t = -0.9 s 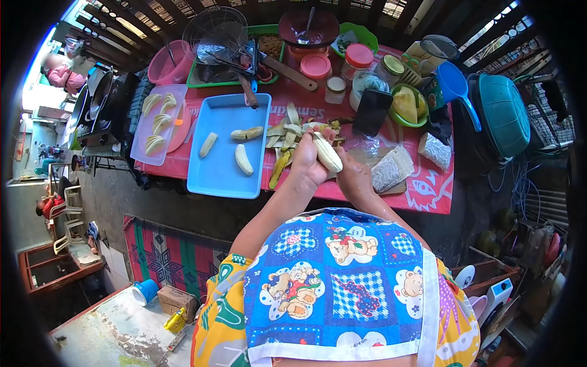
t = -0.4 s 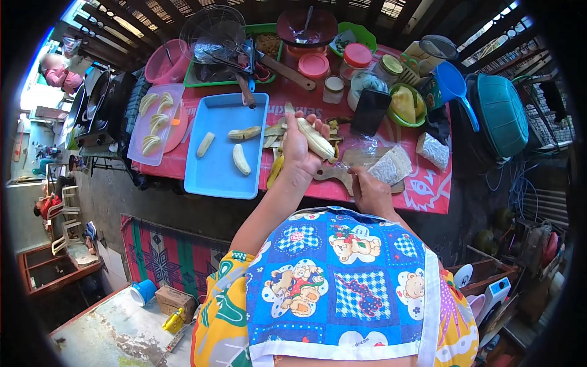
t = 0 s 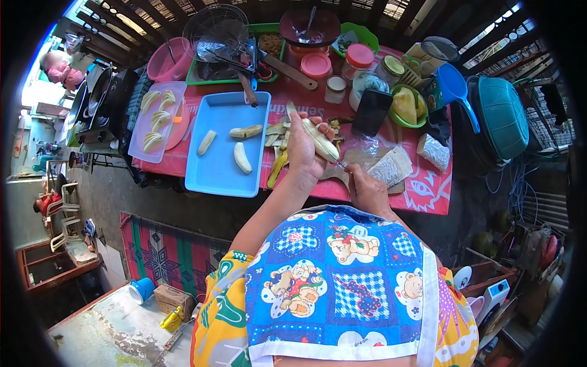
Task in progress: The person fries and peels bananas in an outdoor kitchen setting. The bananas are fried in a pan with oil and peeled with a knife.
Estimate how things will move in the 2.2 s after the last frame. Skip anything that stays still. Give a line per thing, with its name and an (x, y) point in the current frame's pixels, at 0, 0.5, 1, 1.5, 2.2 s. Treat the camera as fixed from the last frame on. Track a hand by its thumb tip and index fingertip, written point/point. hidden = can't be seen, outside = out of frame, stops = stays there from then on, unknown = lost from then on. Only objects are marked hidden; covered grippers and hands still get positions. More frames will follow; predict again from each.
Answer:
peeled banana with lengthwise slits: (322, 142) (326, 147) (326, 155) (325, 156) (311, 145)
left hand: (292, 114)/(305, 116) (301, 123)/(311, 124) (302, 129)/(310, 132) (300, 134)/(310, 135) (280, 123)/(292, 123)
right hand: (350, 179)/(348, 168) (347, 177)/(343, 165) (340, 173)/(338, 161) (336, 170)/(333, 157) (345, 181)/(343, 175)

